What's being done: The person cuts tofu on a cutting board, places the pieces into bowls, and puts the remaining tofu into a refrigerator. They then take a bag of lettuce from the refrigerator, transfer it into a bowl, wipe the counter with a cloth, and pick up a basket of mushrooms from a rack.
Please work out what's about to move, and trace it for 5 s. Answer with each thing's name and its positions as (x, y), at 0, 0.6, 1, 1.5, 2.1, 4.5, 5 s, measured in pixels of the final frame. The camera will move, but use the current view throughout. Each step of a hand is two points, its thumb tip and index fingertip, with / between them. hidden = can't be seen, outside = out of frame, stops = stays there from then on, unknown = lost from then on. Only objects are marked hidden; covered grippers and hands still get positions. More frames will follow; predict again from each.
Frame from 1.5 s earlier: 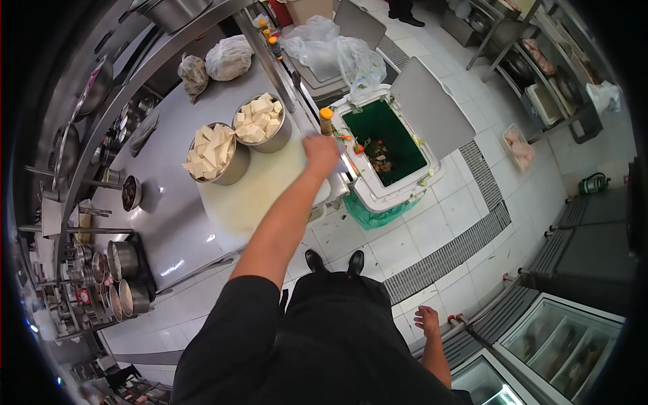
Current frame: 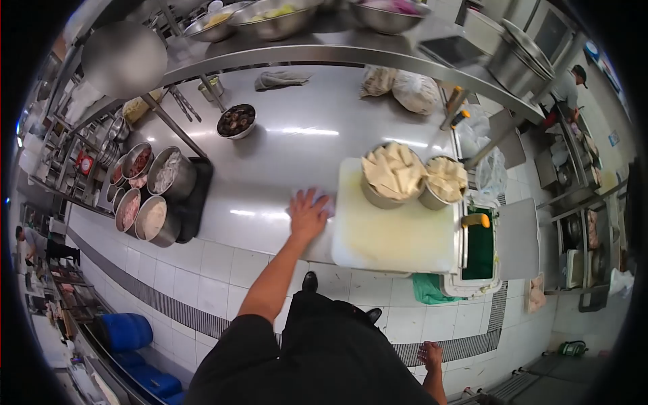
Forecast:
pale purple cloth: (312, 204) (236, 163) (232, 149) (236, 155) (254, 208) hidden hidden
left hand: (326, 212)/(325, 198) (244, 170)/(238, 162) (237, 152)/(229, 146) (241, 151)/(234, 151) (260, 208)/(249, 202) unknown
right hand: (425, 342)/(423, 342) (378, 328)/(377, 330) (376, 311)/(375, 312) (377, 320)/(374, 327) (374, 368)/(373, 370) unknown

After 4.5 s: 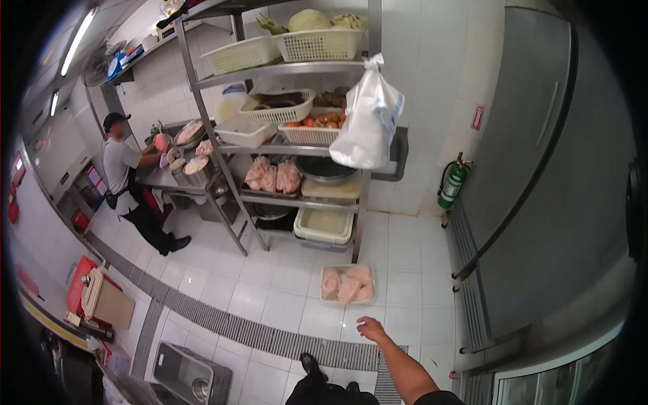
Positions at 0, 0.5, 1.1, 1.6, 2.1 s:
white plastic basket of mushrooms: hidden outside outside outside (282, 7)

